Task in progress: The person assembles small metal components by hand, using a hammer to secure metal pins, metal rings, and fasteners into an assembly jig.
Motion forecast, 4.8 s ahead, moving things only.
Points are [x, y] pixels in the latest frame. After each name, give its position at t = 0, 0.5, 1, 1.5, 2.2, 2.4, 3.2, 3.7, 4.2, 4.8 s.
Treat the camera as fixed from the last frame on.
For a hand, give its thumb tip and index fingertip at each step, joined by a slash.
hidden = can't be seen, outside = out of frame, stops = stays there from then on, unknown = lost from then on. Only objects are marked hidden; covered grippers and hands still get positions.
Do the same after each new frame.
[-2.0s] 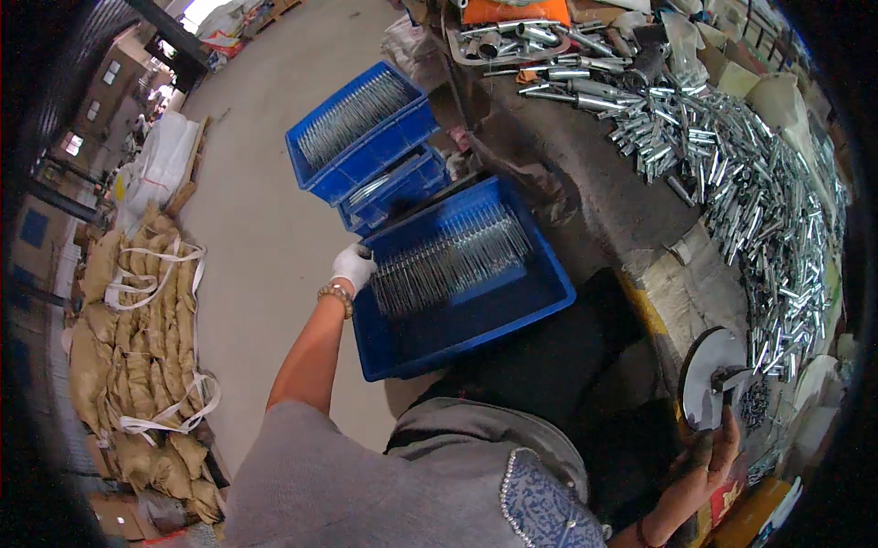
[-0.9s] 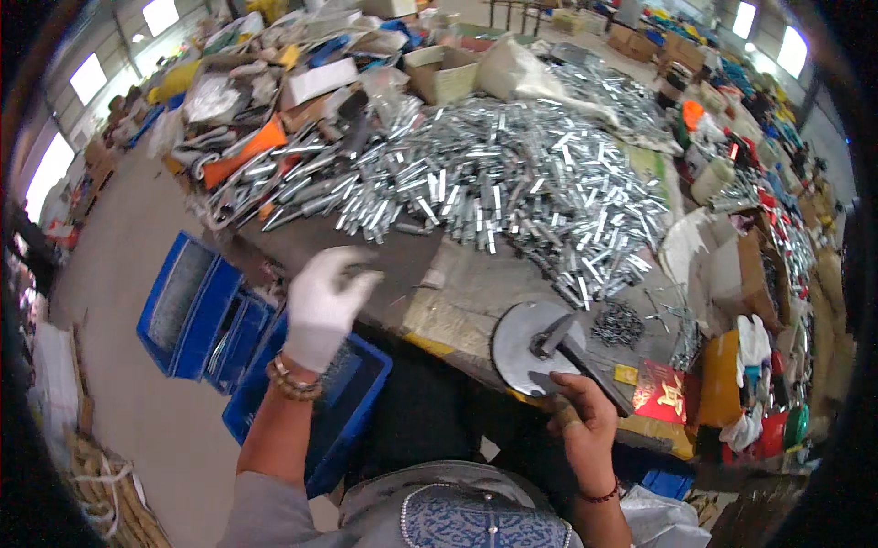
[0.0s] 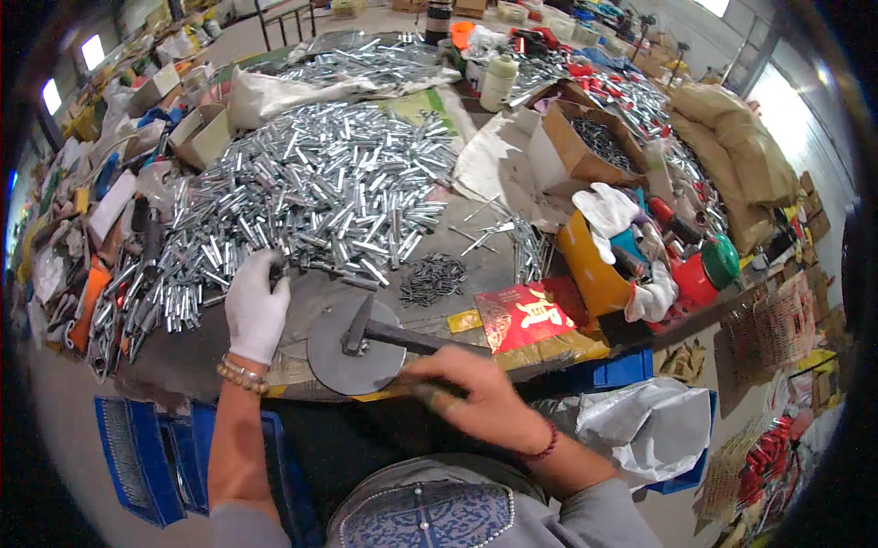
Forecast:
silver metal tube: [279, 271] [318, 365] [330, 364] [323, 348] [333, 350] [334, 349] [336, 350] [332, 350] [331, 348] [350, 375]
bunch of thin metal pins: [530, 252] [520, 243] [522, 248] [476, 230] stops
left hand: [280, 279]/[275, 260] [323, 370]/[321, 357] [333, 370]/[337, 350] [326, 357]/[319, 330] [332, 363]/[326, 337] [333, 362]/[327, 335] [333, 362]/[327, 336] [333, 361]/[326, 335] [334, 360]/[329, 333] [350, 381]/[353, 366]
right hand: [426, 398]/[409, 370] [513, 261]/[530, 239] [541, 258]/[537, 238] [495, 235]/[490, 215] [535, 189]/[536, 188] [537, 193]/[538, 192] [533, 187]/[534, 188] [524, 196]/[530, 191] [501, 218]/[499, 213] [533, 292]/[523, 273]

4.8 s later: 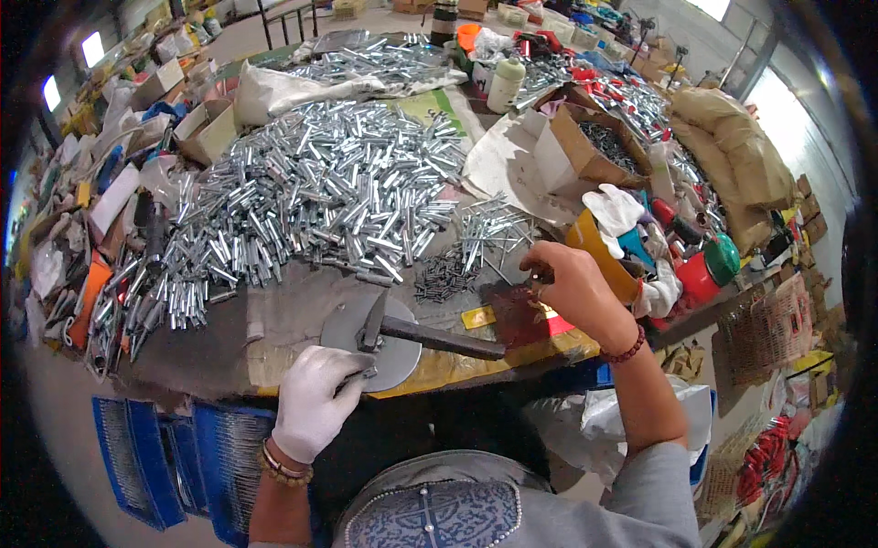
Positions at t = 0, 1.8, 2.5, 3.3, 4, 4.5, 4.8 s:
hammer with dark handle: [421, 334] [421, 334] [421, 334] [421, 334] [421, 334] [411, 327] [417, 352]
thin metal pin: hidden [375, 377] [406, 365] [389, 370] [397, 366] stops
left hand: [361, 378]/[364, 363] [354, 386]/[350, 376] [356, 387]/[352, 378] [363, 386]/[361, 377] [353, 385]/[358, 370] [360, 383]/[359, 372] [357, 384]/[352, 376]
right hand: [540, 289]/[531, 270] [401, 377]/[388, 370] [460, 305]/[444, 294] [400, 385]/[369, 342] [395, 381]/[346, 352] [452, 348]/[425, 318] [461, 381]/[425, 338]

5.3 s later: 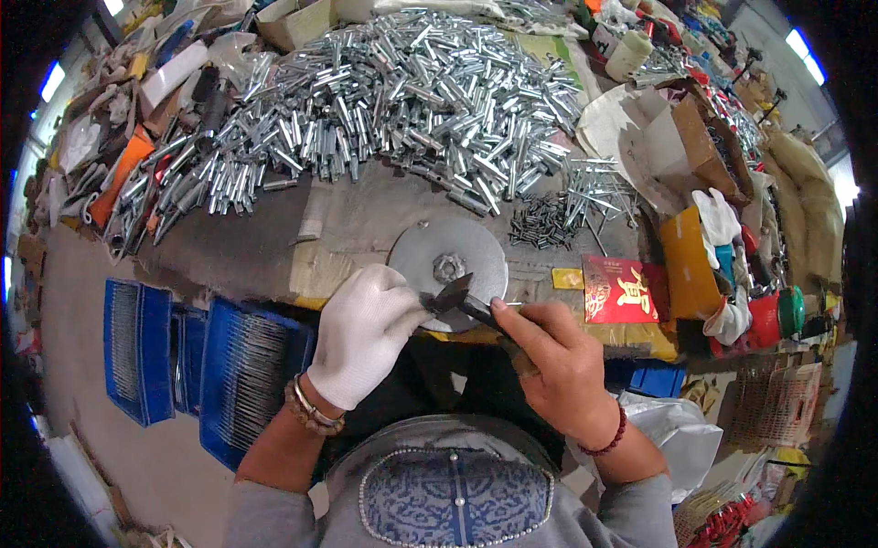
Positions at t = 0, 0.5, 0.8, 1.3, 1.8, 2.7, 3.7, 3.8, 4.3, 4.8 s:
hammer with dark handle: [477, 310] [486, 247] [496, 254] [496, 254] [496, 254] [510, 300] [494, 265] stops
silver metal tube: [425, 307] [433, 309] [435, 310] [437, 308] [434, 309] [433, 310] [433, 317] [429, 313] [418, 319] [246, 389]
thin metal pin: [505, 306] [480, 307] [464, 310] [482, 307] [477, 308] [470, 310] [460, 330] [456, 345] [431, 364] [267, 400]
left hand: [416, 317]/[412, 307] [415, 318]/[419, 303] [418, 318]/[419, 305] [422, 316]/[422, 306] [413, 315]/[422, 300] [417, 318]/[415, 306] [417, 323]/[419, 305] [414, 315]/[414, 293] [425, 347]/[398, 300] [262, 400]/[248, 389]
right hand: [527, 351]/[496, 302] [530, 276]/[499, 243] [486, 291]/[463, 275] [463, 315]/[434, 255] [455, 312]/[413, 269] [542, 334]/[518, 286] [497, 364]/[489, 336] [479, 377]/[475, 344] [443, 404]/[435, 371] [533, 281]/[527, 241]

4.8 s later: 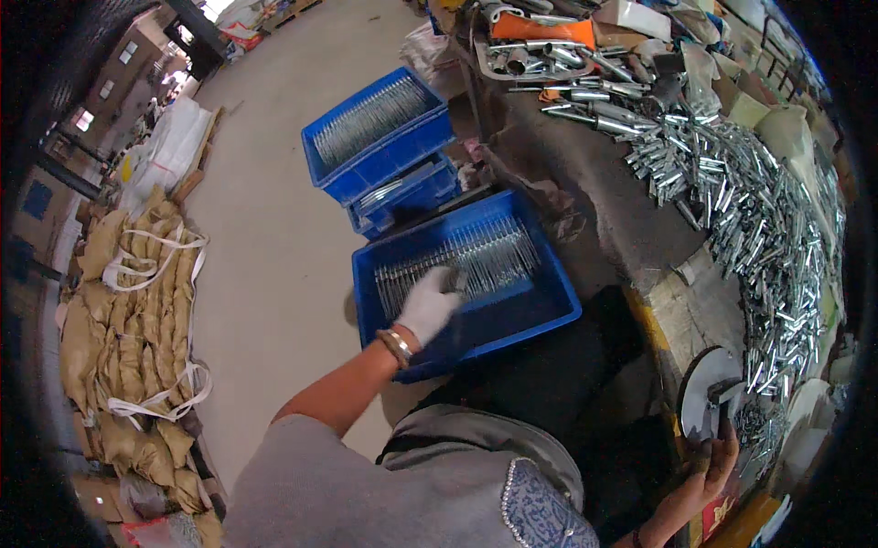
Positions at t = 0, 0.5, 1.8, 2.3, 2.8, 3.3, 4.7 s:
silver metal tube: [454, 271] [389, 268] hidden hidden hidden hidden hidden
silver metal tube: hidden hidden [712, 258] [685, 397] [680, 403] stops
thin metal pin: hidden hidden hidden hidden [716, 440] [684, 421] [690, 434]
left hand: [458, 294]/[453, 272] [387, 268]/[384, 261] [705, 260]/[717, 240] [675, 389]/[700, 375] [673, 404]/[680, 395] [671, 398]/[681, 394] [665, 402]/[674, 395]
right hand: [709, 444]/[731, 420] [712, 446]/[732, 423] [689, 452]/[711, 435] [739, 453]/[749, 452] [707, 472]/[723, 454] [674, 452]/[694, 438] [729, 428]/[739, 423]

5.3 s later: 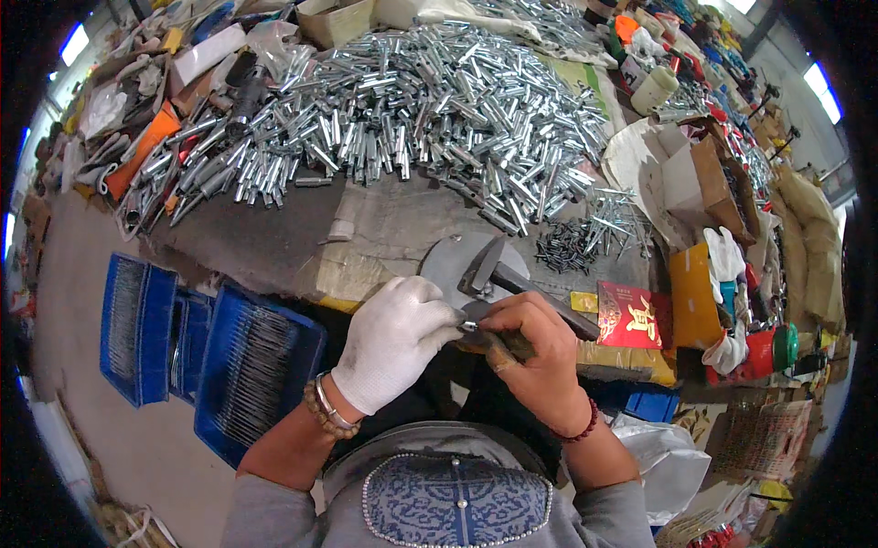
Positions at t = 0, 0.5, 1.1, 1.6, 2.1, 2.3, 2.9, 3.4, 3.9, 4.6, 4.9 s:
hammer with dark handle: [523, 285] [523, 285] [519, 287] [515, 331] [541, 340] [502, 333] [529, 314] [516, 283] stops
silver metal tube: [464, 326] [460, 326] [460, 324] [458, 323] [457, 324] [450, 323] [454, 323] [450, 323] [441, 322] [223, 423] hidden
thin metal pin: [486, 327] [490, 328] [497, 326] [486, 326] [476, 325] [511, 327] [491, 323] [477, 356] [452, 372] [248, 435] hidden
left hand: [448, 334]/[447, 320] [444, 332]/[446, 319] [444, 330]/[446, 320] [445, 330]/[446, 319] [441, 332]/[440, 318] [440, 330]/[436, 316] [438, 331]/[434, 319] [441, 332]/[441, 302] [447, 352]/[428, 310] [224, 424]/[215, 418] [224, 422]/[222, 420]
right hand: [485, 346]/[489, 324] [481, 347]/[472, 300] [552, 321]/[544, 273] [554, 375]/[538, 331] [557, 376]/[549, 335] [542, 376]/[517, 332] [551, 356]/[537, 297] [499, 386]/[495, 352] [458, 409]/[456, 376] [542, 306]/[542, 264] [543, 313]/[542, 276]

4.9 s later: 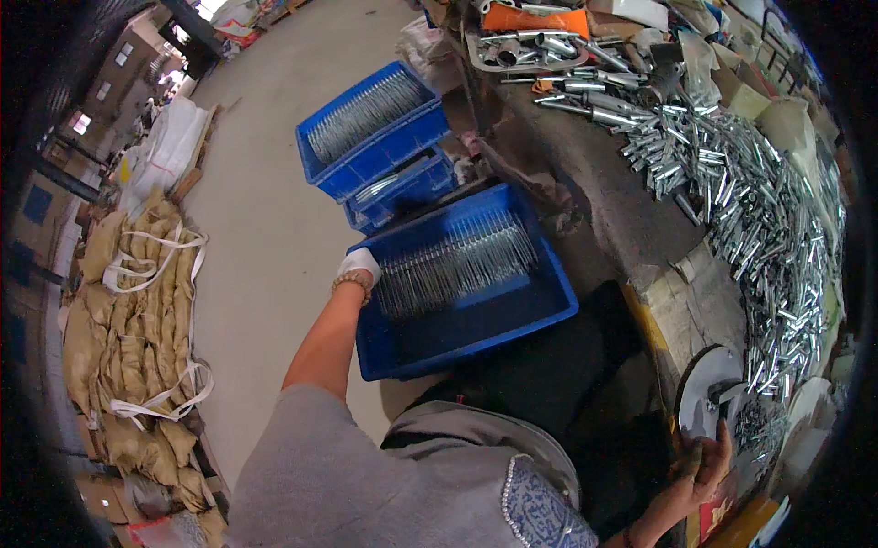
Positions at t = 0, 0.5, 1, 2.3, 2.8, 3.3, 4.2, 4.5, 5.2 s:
thin metal pin: hidden hidden hidden hidden [691, 424] [683, 407] [686, 419] [687, 419] [686, 427]
left hand: [369, 264]/[368, 261] [392, 203]/[384, 203] [716, 280]/[721, 246] [693, 399]/[716, 393] [678, 392]/[689, 386] [673, 391]/[678, 381] [668, 398]/[678, 392] stops
right hand: [697, 447]/[722, 423] [694, 454]/[711, 437] [666, 445]/[683, 423] [753, 441]/[761, 439] [682, 456]/[700, 437] [672, 448]/[694, 425] [682, 450]/[694, 434] [683, 447]/[692, 432] [722, 464]/[739, 457]

